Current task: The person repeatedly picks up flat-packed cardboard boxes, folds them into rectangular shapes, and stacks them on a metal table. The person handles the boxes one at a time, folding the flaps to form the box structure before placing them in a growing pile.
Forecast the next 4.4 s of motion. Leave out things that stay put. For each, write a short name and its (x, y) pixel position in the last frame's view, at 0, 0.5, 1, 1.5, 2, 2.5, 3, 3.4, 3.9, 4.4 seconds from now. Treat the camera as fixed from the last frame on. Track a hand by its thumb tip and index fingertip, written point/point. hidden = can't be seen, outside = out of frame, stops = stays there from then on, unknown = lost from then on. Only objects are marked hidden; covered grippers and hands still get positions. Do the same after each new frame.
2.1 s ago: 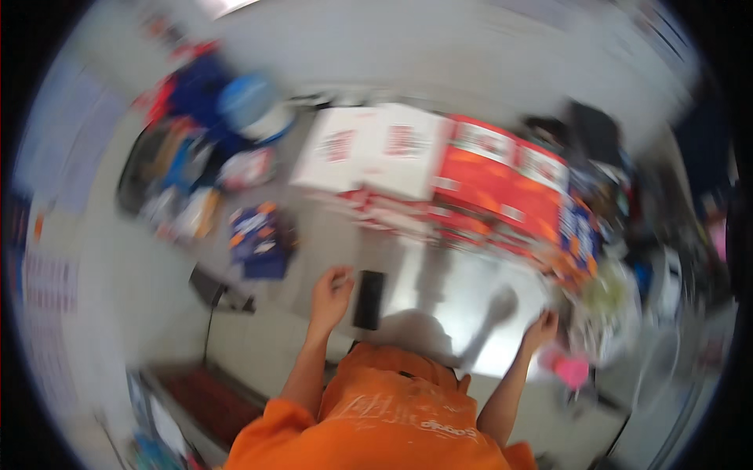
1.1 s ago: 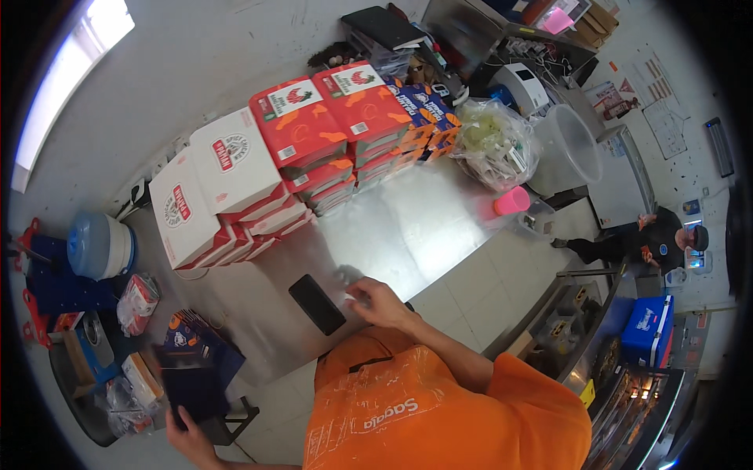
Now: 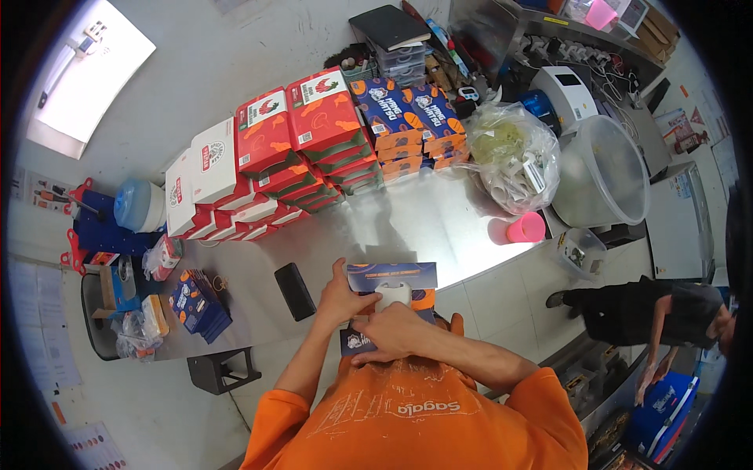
blue and orange cardboard food box: (391, 305) (363, 324) (343, 341) (349, 330) (362, 303) (362, 305) (367, 291) (379, 303) (381, 295) (382, 295)
left hand: (376, 298)/(342, 260) (337, 319)/(308, 298) (319, 345)/(295, 332) (326, 331)/(295, 312) (329, 302)/(268, 274) (340, 301)/(287, 266) (348, 304)/(346, 291) (347, 314)/(349, 300) (357, 304)/(350, 285) (368, 308)/(364, 287)
right hand: (357, 362)/(369, 329) (410, 218)/(409, 202) (405, 194)/(402, 170) (402, 176)/(408, 150) (380, 291)/(398, 228) (404, 298)/(419, 236) (424, 285)/(419, 249) (441, 287)/(432, 271) (430, 291)/(422, 272) (424, 289)/(415, 267)

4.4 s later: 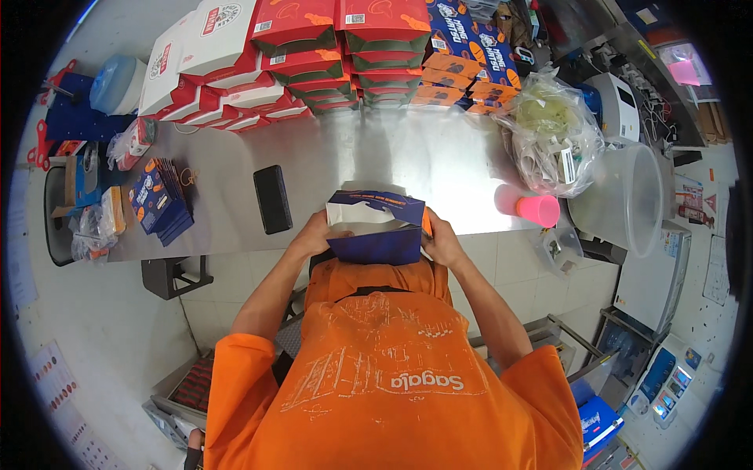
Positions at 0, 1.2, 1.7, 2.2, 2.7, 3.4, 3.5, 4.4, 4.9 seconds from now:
blue and orange cardboard food box: (376, 228) (380, 223) (405, 226) (396, 230) (393, 238) (391, 261) (391, 265) (430, 232) (441, 211)
left hand: (351, 236)/(351, 211) (354, 216)/(360, 208) (362, 249)/(357, 212) (354, 230)/(351, 216) (356, 218)/(358, 202) (352, 240)/(358, 231) (355, 240)/(365, 230) (419, 212)/(413, 186) (431, 188)/(405, 141)
right hand: (417, 231)/(414, 205) (429, 220)/(431, 207) (428, 222)/(435, 209) (427, 228)/(429, 216) (433, 229)/(429, 222) (438, 277)/(433, 253) (445, 298)/(434, 261) (444, 228)/(428, 221) (435, 232)/(430, 198)

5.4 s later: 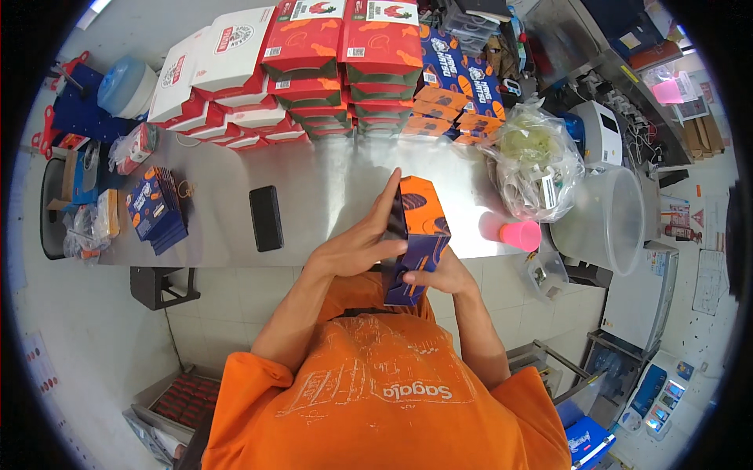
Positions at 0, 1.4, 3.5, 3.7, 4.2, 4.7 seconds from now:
blue and orange cardboard food box: (416, 237) (391, 288) (470, 63) stops
blue and orange cardboard food box: (151, 208) (151, 208) (151, 208) (157, 208) (155, 204) (107, 187)
left hand: (399, 241)/(392, 175) (364, 303)/(379, 278) (178, 211)/(148, 216) (183, 207)/(154, 206) (175, 216)/(167, 208) (97, 212)/(97, 203)
right hand: (402, 276)/(408, 216) (405, 300)/(402, 279) (485, 155)/(486, 159) (395, 204)/(395, 210) (325, 215)/(325, 219) (249, 212)/(255, 204)

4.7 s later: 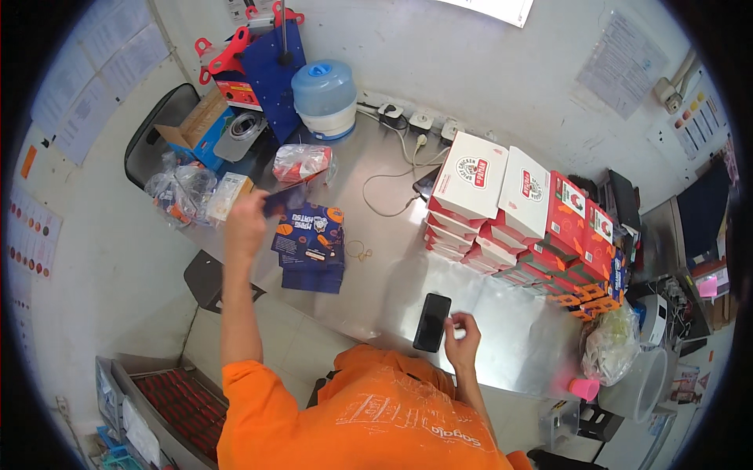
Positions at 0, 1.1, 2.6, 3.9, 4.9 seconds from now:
blue and orange cardboard food box: (292, 193) (445, 336) (445, 337) (453, 329) (459, 333)
left hand: (264, 208)/(270, 200) (420, 317)/(416, 294) (423, 320)/(409, 293) (415, 311)/(418, 309) (459, 318)/(458, 275)
right hand: (448, 319)/(454, 315) (450, 293)/(469, 281) (465, 343)/(469, 337) (466, 360)/(475, 349) (453, 338)/(476, 306)

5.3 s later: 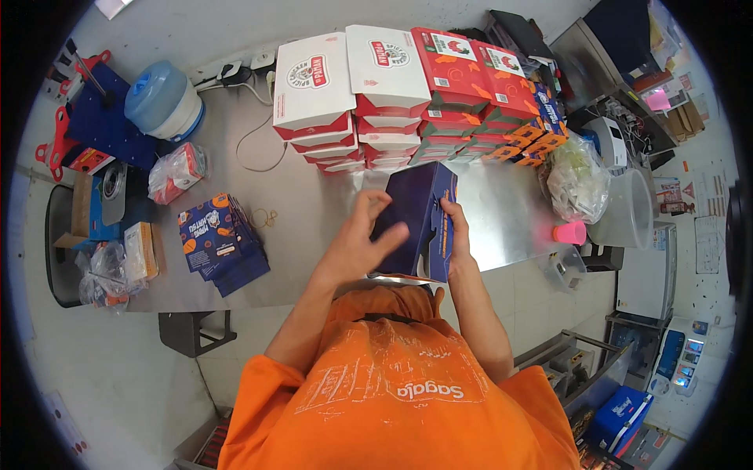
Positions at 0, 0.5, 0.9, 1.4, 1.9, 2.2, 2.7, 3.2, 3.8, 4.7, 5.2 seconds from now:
blue and orange cardboard food box: (414, 223) (416, 232) (413, 233) (412, 234) (413, 236) (402, 236) (337, 258) (365, 247) (385, 239) (394, 261) (400, 233)
left hand: (405, 232)/(391, 196) (402, 285)/(415, 254) (381, 272)/(405, 254) (368, 280)/(389, 259) (378, 286)/(410, 278) (389, 287)/(404, 261) (378, 257)/(350, 229) (367, 251)/(312, 211) (364, 265)/(326, 191) (373, 275)/(361, 202) (394, 269)/(387, 200)
right hand: (441, 200)/(416, 201) (442, 211)/(416, 209) (430, 228)/(409, 227) (421, 239)/(409, 236) (430, 235)/(418, 225) (430, 229)/(416, 215) (369, 259)/(362, 229) (367, 296)/(363, 238) (388, 281)/(384, 245) (428, 217)/(428, 206) (425, 201)/(438, 197)

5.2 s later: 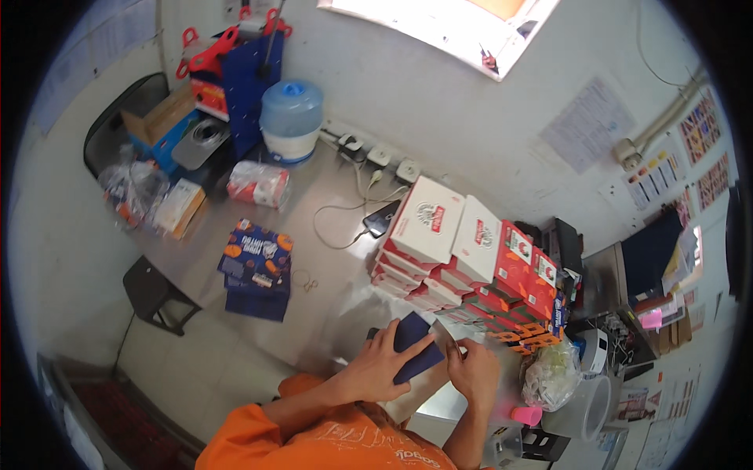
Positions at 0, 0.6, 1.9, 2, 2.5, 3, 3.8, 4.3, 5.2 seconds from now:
blue and orange cardboard food box: (421, 358) (406, 340) (357, 394) (353, 400) (337, 357) (313, 295) (297, 321) (379, 400) (454, 468)
left hand: (403, 380)/(430, 333) (397, 338)/(385, 286) (321, 395)/(318, 375) (310, 403)/(311, 384) (302, 348)/(304, 340) (295, 284)/(279, 263) (324, 307)/(335, 272) (409, 408)/(432, 387) outside/(479, 433)
right hand: (449, 345)/(456, 346) (433, 341)/(464, 326) (395, 382)/(387, 370) (389, 389)/(381, 381) (367, 369)/(365, 361) (336, 333)/(347, 317) (281, 322)/(328, 301) (354, 403)/(411, 403) outside/(471, 458)

